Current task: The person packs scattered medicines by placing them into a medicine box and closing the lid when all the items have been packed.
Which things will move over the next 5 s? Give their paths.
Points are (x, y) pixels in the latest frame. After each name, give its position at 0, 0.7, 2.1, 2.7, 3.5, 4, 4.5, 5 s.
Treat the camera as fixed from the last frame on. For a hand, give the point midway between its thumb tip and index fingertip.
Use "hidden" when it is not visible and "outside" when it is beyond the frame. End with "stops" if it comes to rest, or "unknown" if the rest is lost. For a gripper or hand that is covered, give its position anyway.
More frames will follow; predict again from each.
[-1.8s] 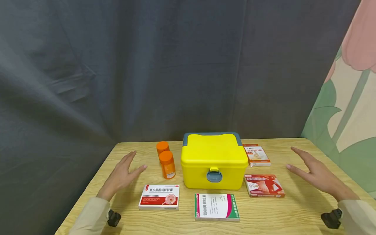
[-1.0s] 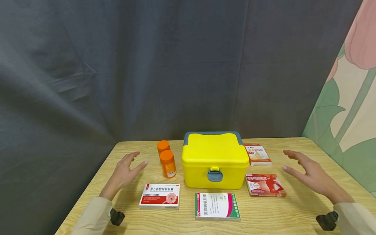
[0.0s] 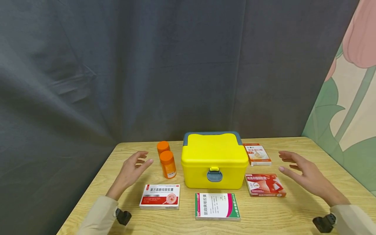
left hand: (155, 157) (159, 157) (167, 156) (171, 156) (181, 157) (186, 158) (188, 157) (189, 156)
right hand: (284, 160) (280, 160) (266, 160) (262, 159) (255, 158) (253, 158) (251, 158) (250, 158)

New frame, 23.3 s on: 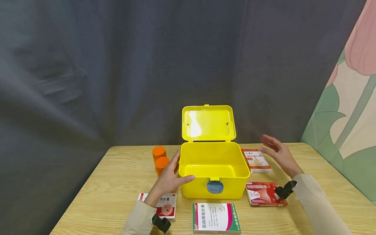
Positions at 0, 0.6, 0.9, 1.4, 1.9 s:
right hand: (266, 142) (263, 148) (261, 152) (262, 157) (259, 161)

